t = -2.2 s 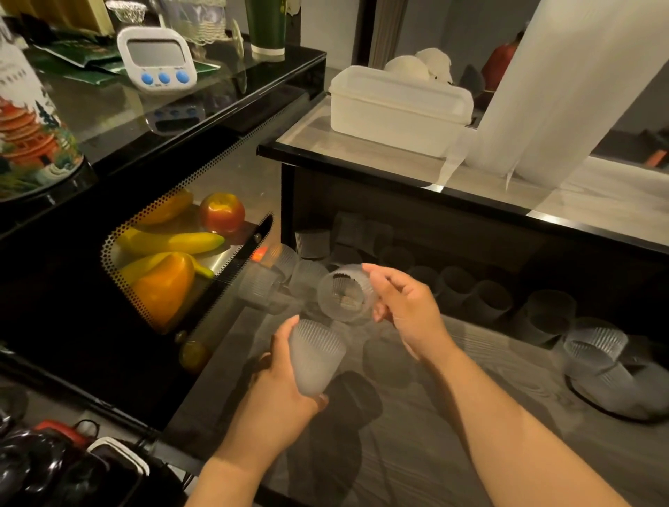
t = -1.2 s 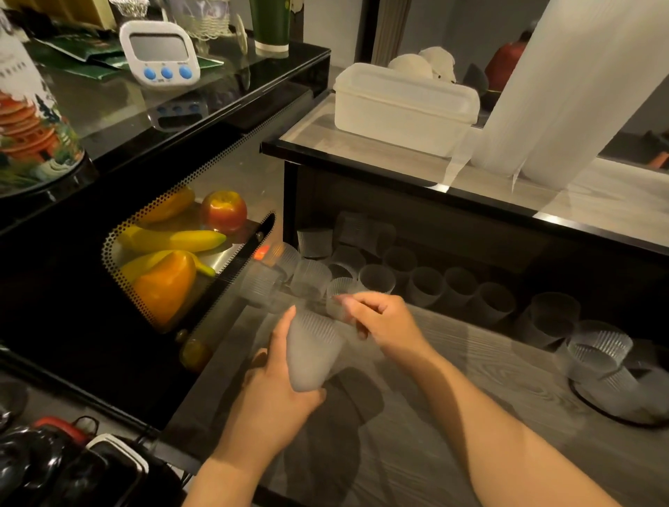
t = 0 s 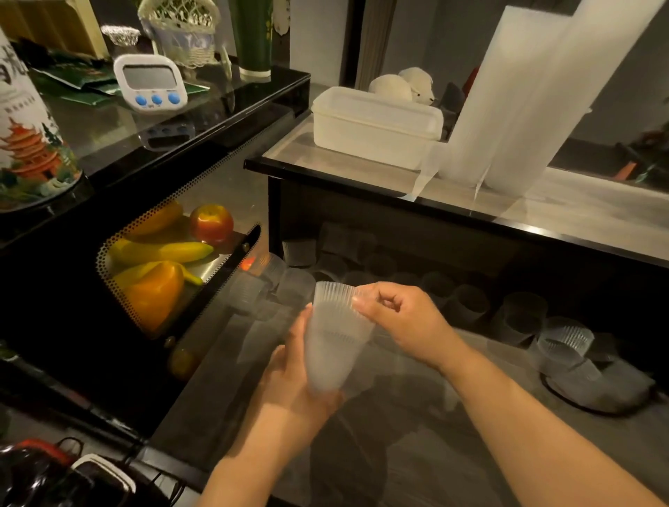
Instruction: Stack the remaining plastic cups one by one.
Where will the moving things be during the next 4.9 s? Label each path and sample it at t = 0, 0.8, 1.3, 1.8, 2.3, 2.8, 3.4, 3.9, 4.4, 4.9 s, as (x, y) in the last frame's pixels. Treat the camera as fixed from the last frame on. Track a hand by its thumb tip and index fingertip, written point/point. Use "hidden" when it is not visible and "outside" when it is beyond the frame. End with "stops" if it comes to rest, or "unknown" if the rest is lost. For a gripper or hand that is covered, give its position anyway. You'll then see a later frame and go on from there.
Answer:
stack of ribbed plastic cups: (333, 350) (329, 338) (334, 342) (353, 353) (301, 332) (258, 328) (292, 328) (325, 335) (332, 338) (316, 327)
clear ribbed plastic cup: hidden (358, 291) (351, 293) (358, 305) hidden hidden hidden hidden hidden hidden
clear ribbed plastic cup: (247, 293) (247, 293) (247, 293) (247, 293) (247, 293) (249, 288) (335, 272) (362, 274) (341, 309) hidden
clear ribbed plastic cup: (322, 266) (322, 266) (322, 266) (322, 266) (322, 266) (322, 266) (322, 266) (322, 266) (322, 266) (357, 289)
left hand: (354, 385)/(303, 301) (348, 375)/(295, 293) (353, 379)/(301, 293) (373, 387)/(317, 298) (330, 360)/(258, 291) (285, 351)/(216, 294) (320, 359)/(252, 286) (345, 371)/(287, 289) (345, 370)/(288, 292) (332, 364)/(274, 287)
right hand: (353, 298)/(356, 316) (352, 312)/(353, 279) (357, 286)/(367, 301) (373, 295)/(373, 306) (321, 268)/(305, 276) (265, 307)/(254, 298) (340, 258)/(332, 264) (369, 278)/(356, 283) (342, 317)/(324, 310) (357, 285)/(382, 287)

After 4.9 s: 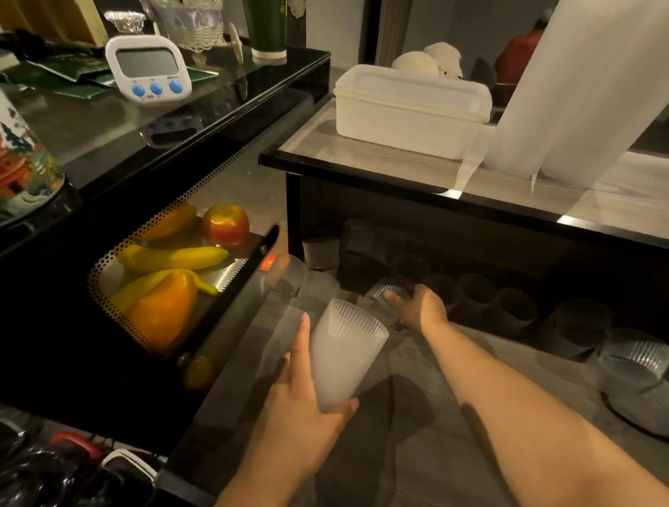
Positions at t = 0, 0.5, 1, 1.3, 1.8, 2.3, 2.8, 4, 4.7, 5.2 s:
stack of ribbed plastic cups: (344, 351) (354, 354) (336, 353) (333, 342) (316, 347) (328, 342) (323, 339) (289, 332) (323, 327) (315, 318)
clear ribbed plastic cup: (388, 300) (393, 297) (346, 328) hidden hidden hidden hidden hidden hidden hidden
clear ribbed plastic cup: (319, 290) (319, 290) (319, 290) (319, 290) (321, 286) (346, 276) (330, 291) hidden hidden hidden
clear ribbed plastic cup: (286, 274) (286, 274) (286, 274) (286, 274) (286, 274) (286, 274) (286, 274) (303, 262) (328, 289) hidden
left hand: (363, 393)/(294, 305) (374, 393)/(304, 303) (359, 386)/(289, 303) (355, 382)/(282, 308) (335, 381)/(262, 315) (346, 382)/(273, 310) (341, 375)/(270, 309) (310, 368)/(242, 309) (345, 362)/(275, 299) (334, 357)/(266, 302)
right hand: (385, 290)/(413, 291) (423, 276)/(407, 269) (367, 316)/(347, 301) (357, 276)/(353, 273) (323, 290)/(336, 279) (363, 254)/(356, 247) (349, 285)/(340, 267) (310, 255)/(310, 251) (339, 279)/(338, 285) (331, 256)/(326, 238)

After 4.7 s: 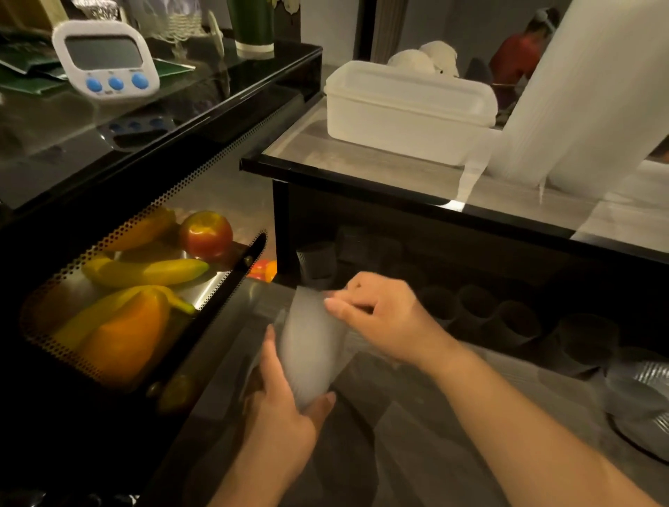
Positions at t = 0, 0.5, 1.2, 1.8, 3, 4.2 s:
stack of ribbed plastic cups: (311, 352) (303, 340) (327, 343) (327, 342) (319, 341) (333, 337)
clear ribbed plastic cup: (317, 261) (313, 262) (352, 274) (349, 277) hidden hidden
clear ribbed plastic cup: hidden hidden (316, 268) (316, 268) (359, 250) hidden
left hand: (336, 390)/(258, 321) (324, 384)/(249, 323) (345, 396)/(278, 316) (344, 391)/(277, 314) (336, 392)/(268, 320) (339, 390)/(286, 320)
right hand: (329, 299)/(328, 305) (322, 268)/(317, 247) (374, 252)/(367, 268) (366, 272)/(355, 249) (383, 242)/(370, 247) (369, 258)/(373, 261)

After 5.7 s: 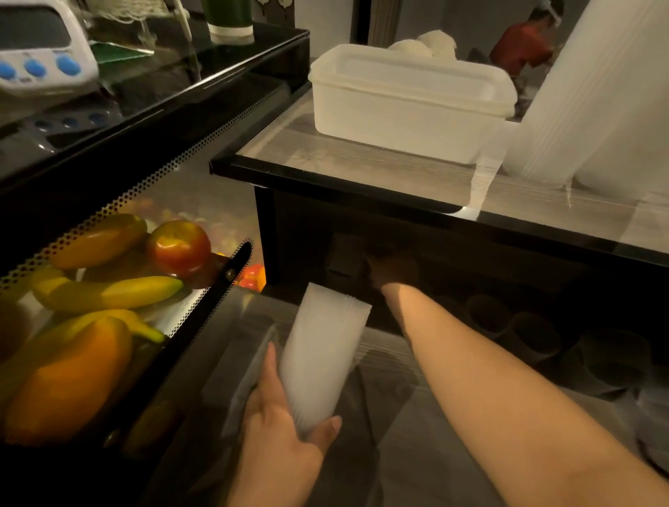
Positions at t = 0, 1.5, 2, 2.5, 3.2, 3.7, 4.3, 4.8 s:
stack of ribbed plastic cups: (323, 355) hidden (337, 364) (412, 388) (389, 368) (403, 370) (468, 403) (421, 354)
clear ribbed plastic cup: hidden hidden (402, 270) (444, 306) hidden hidden hidden hidden
clear ribbed plastic cup: hidden (410, 286) hidden hidden (410, 290) (416, 280) (463, 310) hidden

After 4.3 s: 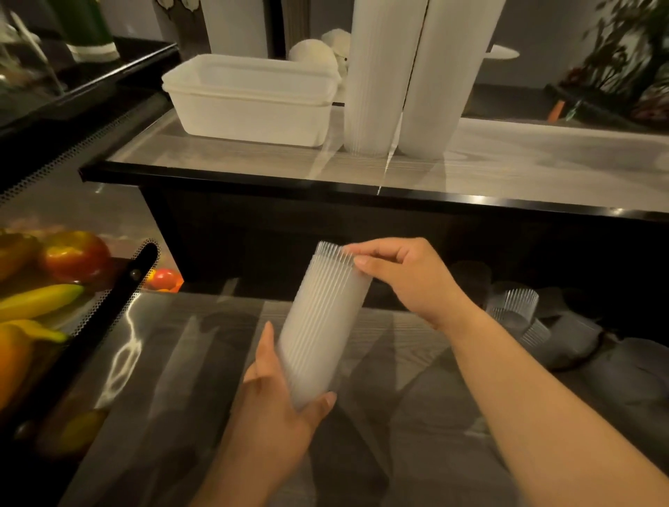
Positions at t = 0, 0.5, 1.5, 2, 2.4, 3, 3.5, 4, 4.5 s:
stack of ribbed plastic cups: (323, 326) (290, 300) (321, 327) (334, 307) (333, 293) (337, 304) (343, 325) (373, 341) (383, 337)
clear ribbed plastic cup: (344, 287) (347, 289) (370, 252) (356, 256) hidden hidden hidden hidden hidden
clear ribbed plastic cup: (382, 274) (382, 274) (382, 274) (382, 274) (382, 274) (381, 292) (397, 260) (423, 253) (418, 260)
left hand: (337, 392)/(260, 309) (307, 361)/(235, 301) (320, 391)/(275, 325) (340, 375)/(290, 311) (343, 357)/(294, 302) (345, 369)/(294, 309) (346, 393)/(298, 325) (373, 414)/(326, 333) (382, 410)/(336, 332)
right hand: (360, 257)/(342, 244) (346, 303)/(343, 285) (390, 236)/(378, 242) (373, 247)/(347, 228) (385, 276)/(395, 269) (377, 305)/(380, 292) (421, 253)/(409, 257) (464, 253)/(450, 259) (449, 263)/(433, 238)

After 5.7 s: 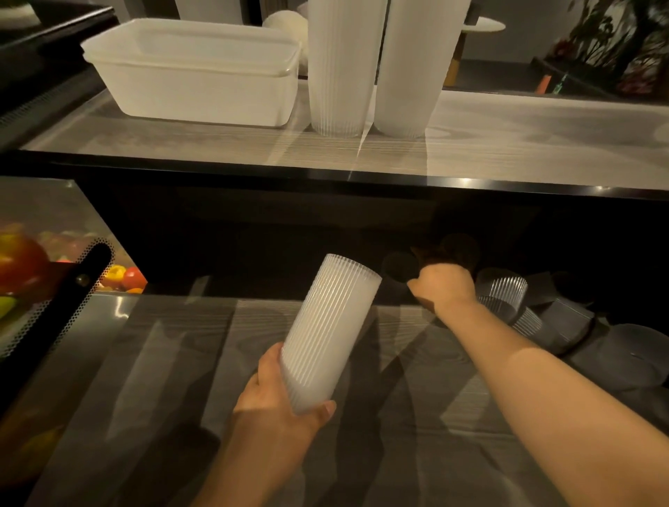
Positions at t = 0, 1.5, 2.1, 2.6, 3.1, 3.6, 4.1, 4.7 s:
stack of ribbed plastic cups: (328, 330) (389, 361) (362, 341) (364, 338) (364, 336) (370, 343) (414, 365) (425, 390)
clear ribbed plastic cup: (402, 272) (435, 297) hidden hidden hidden hidden hidden hidden
clear ribbed plastic cup: (458, 252) (458, 252) (453, 245) (444, 246) (444, 241) (450, 246) (501, 291) (534, 295)
left hand: (332, 402)/(274, 336) (385, 463)/(330, 353) (361, 426)/(306, 341) (361, 414)/(309, 335) (361, 413)/(306, 333) (363, 424)/(314, 336) (398, 460)/(356, 352) (408, 494)/(362, 368)
right hand: (412, 275)/(420, 260) (463, 260)/(408, 256) (447, 264)/(454, 260) (446, 257)/(455, 246) (456, 250)/(454, 249) (474, 242)/(473, 251) (493, 288)/(476, 274) (554, 277)/(540, 293)

